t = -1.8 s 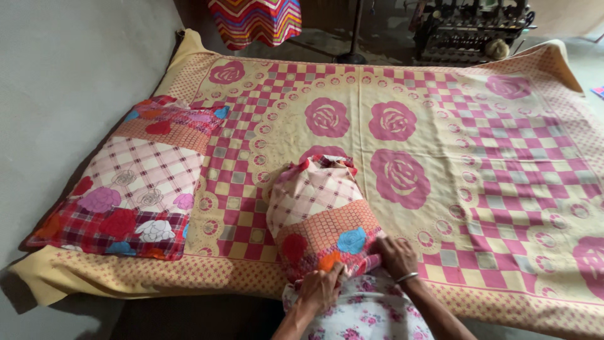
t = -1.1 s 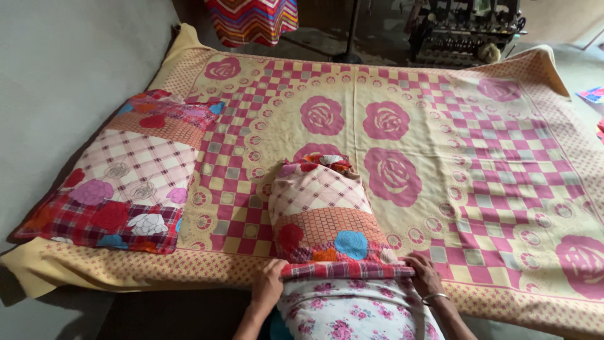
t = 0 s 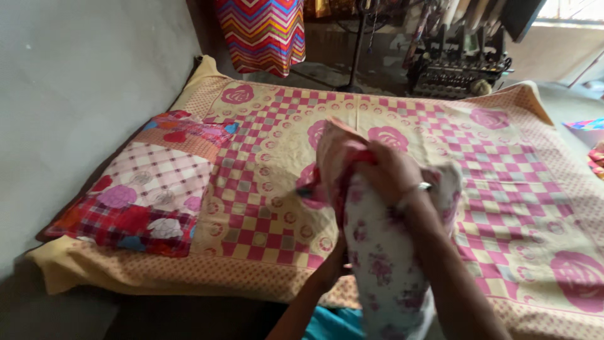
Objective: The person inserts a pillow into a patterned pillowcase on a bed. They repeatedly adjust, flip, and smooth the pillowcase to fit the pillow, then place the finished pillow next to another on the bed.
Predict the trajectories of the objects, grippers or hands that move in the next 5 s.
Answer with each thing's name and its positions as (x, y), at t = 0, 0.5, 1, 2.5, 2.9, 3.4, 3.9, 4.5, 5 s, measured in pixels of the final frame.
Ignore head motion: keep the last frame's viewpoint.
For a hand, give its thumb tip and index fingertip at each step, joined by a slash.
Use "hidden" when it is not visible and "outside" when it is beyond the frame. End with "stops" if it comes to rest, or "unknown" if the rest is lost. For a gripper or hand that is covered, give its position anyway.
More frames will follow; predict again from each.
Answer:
patchwork pillowcase: (338, 165) (330, 211) (312, 224) (323, 228) (322, 242) (337, 227) (339, 245) (347, 217) (376, 211)
white floral pillow: (387, 246) (329, 289) (309, 314) (295, 309) (285, 323) (309, 321) (317, 319) (340, 286) (310, 297)
left hand: (336, 239)/(347, 238) (251, 280)/(262, 289) (316, 283)/(310, 281) (348, 268)/(344, 257) (341, 276)/(338, 265) (319, 268)/(322, 255) (230, 301)/(227, 302) (298, 293)/(285, 290) (278, 326)/(273, 322)
right hand: (358, 172)/(363, 168) outside (341, 261)/(336, 258) (343, 293)/(349, 291) (349, 327)/(352, 324) (345, 278)/(345, 278) (390, 318)/(392, 303) (393, 271)/(392, 266) (293, 227)/(294, 222)

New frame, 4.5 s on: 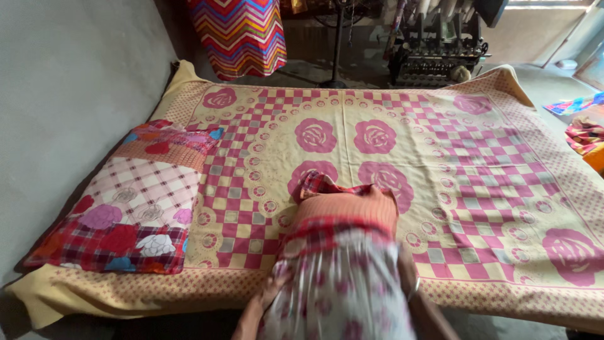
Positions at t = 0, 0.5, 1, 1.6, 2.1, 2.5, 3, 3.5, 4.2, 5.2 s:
patchwork pillowcase: (342, 217) (370, 208) (347, 225) (338, 250) (343, 236) (339, 250) (347, 237) (350, 245) (341, 249) (339, 254)
white floral pillow: (340, 288) (310, 302) (309, 317) (279, 338) (321, 328) (307, 336) (303, 325) (308, 318) (306, 333) outside
left hand: (298, 300)/(284, 297) (280, 336)/(275, 331) (231, 305)/(236, 296) (338, 288)/(334, 276) (338, 293)/(330, 285) (325, 290)/(312, 273) (276, 279)/(271, 277) (291, 295)/(291, 285) (281, 307)/(278, 285) (271, 316)/(277, 304)
right hand: (393, 269)/(391, 263) (287, 233)/(287, 228) (321, 283)/(329, 250) (317, 338)/(312, 318) (392, 299)/(391, 288) outside (311, 304)/(316, 272) (303, 272)/(300, 257) (316, 320)/(313, 275) outside/(376, 328)

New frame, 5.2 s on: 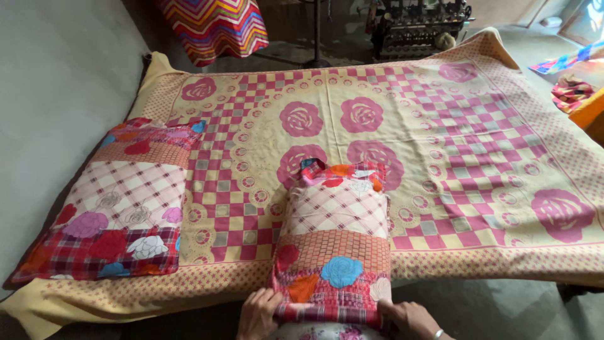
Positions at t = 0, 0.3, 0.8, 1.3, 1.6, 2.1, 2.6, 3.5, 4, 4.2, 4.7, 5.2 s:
patchwork pillowcase: (335, 241) (334, 249) (334, 243) (327, 172) (325, 164) (319, 204) (310, 213) (312, 210) (328, 231) (329, 227) (329, 220) (326, 224)
white floral pillow: (326, 331) (326, 316) (328, 290) (329, 261) (365, 261) (343, 291) (342, 298) (339, 299) (340, 329) (343, 320) (332, 304) (335, 309)
left hand: (272, 309)/(277, 296) (279, 328)/(278, 323) (317, 272)/(307, 259) (310, 215)/(312, 205) (288, 250)/(301, 249) (254, 264)/(251, 264) (325, 248)/(317, 242) (321, 243)/(326, 243) (330, 293)/(308, 292) (325, 287)/(309, 282) (299, 263)/(299, 264) (313, 270)/(301, 276)
right hand: (387, 329)/(377, 310) (380, 334)/(371, 316) (363, 270)/(351, 278) (317, 165)/(311, 161) (266, 220)/(270, 212) (364, 250)/(375, 227) (369, 266)/(363, 275) (358, 250)/(357, 241) (368, 305)/(376, 303) (367, 290)/(374, 283) (352, 277)/(347, 267) (361, 266)/(368, 277)

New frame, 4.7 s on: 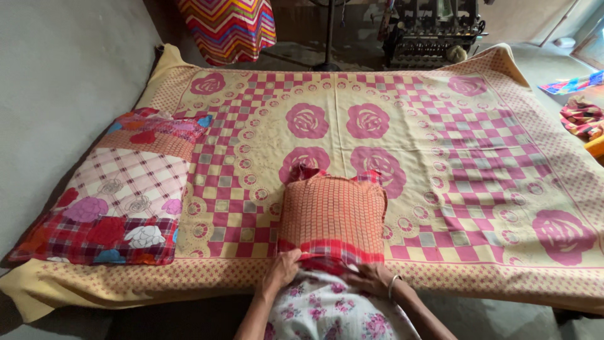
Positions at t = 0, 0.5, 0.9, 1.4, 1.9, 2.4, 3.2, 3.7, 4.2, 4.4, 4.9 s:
patchwork pillowcase: (332, 219) (329, 223) (329, 231) (329, 240) (329, 240) (330, 231) (329, 239) (329, 239) (327, 234) (330, 233) (324, 237)
white floral pillow: (328, 304) (332, 309) (333, 313) (333, 330) (335, 333) (334, 312) (333, 311) (334, 309) (334, 307) (339, 313) (334, 322)
left hand: (299, 260)/(298, 261) (313, 269)/(300, 274) (270, 234)/(268, 239) (273, 226)/(269, 231) (268, 249)/(268, 245) (297, 226)/(290, 223) (291, 238)/(287, 247) (292, 241)/(285, 244) (303, 236)/(295, 232) stops
right hand: (352, 278)/(347, 268) (361, 268)/(367, 279) (384, 243)/(385, 241) (377, 228)/(375, 235) (386, 254)/(386, 254) (364, 242)/(368, 234) (364, 254)/(368, 248) (374, 249)/(377, 247) (371, 248)/(374, 239) (367, 247)/(369, 242) (343, 244)/(345, 235)

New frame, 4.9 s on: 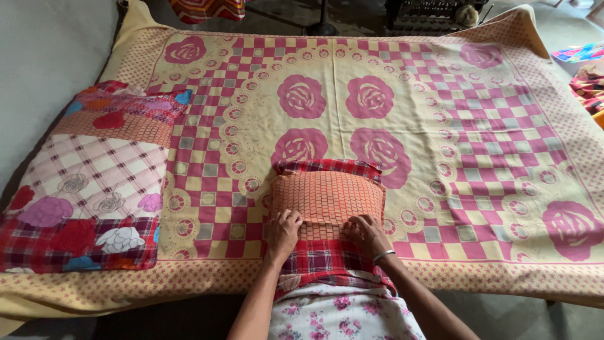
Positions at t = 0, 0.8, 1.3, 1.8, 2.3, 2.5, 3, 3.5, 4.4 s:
white floral pillow: (338, 312) (338, 304) (342, 306) (346, 327) (341, 336) (339, 334) (336, 311) (330, 309) (329, 303)
left hand: (302, 221)/(300, 220) (311, 225)/(306, 237) (323, 255)/(307, 252) (291, 234)/(291, 231) (288, 227)/(285, 234) (291, 240)/(286, 245) (274, 248)/(263, 243) (263, 276)/(267, 277) (290, 248)/(293, 241)
right hand: (347, 232)/(350, 221) (332, 245)/(334, 242) (353, 255)/(353, 251) (386, 236)/(386, 233) (389, 269)/(387, 264) (383, 278)/(382, 270) (356, 254)/(357, 242) (355, 252)/(355, 247) (350, 263)/(350, 258)

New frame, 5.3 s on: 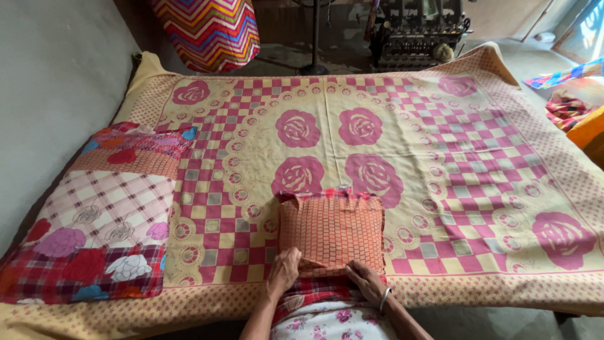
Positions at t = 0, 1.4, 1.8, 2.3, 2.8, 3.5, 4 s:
patchwork pillowcase: (330, 246) (327, 269) (326, 262) (328, 265) (329, 265) (331, 251) (318, 249)
white floral pillow: (328, 321) outside outside outside outside (343, 329) (336, 325)
left hand: (296, 249)/(296, 261) (257, 290)/(261, 286) (260, 248)/(259, 256) (261, 261)/(268, 245) (269, 278)/(269, 271) (288, 261)/(284, 260) (296, 280)/(285, 284)
right hand: (347, 270)/(349, 276) (391, 281)/(384, 274) (377, 246)/(382, 246) (378, 241)/(383, 254) (385, 248)/(384, 247) (370, 276)/(373, 264) (363, 284)/(359, 280)

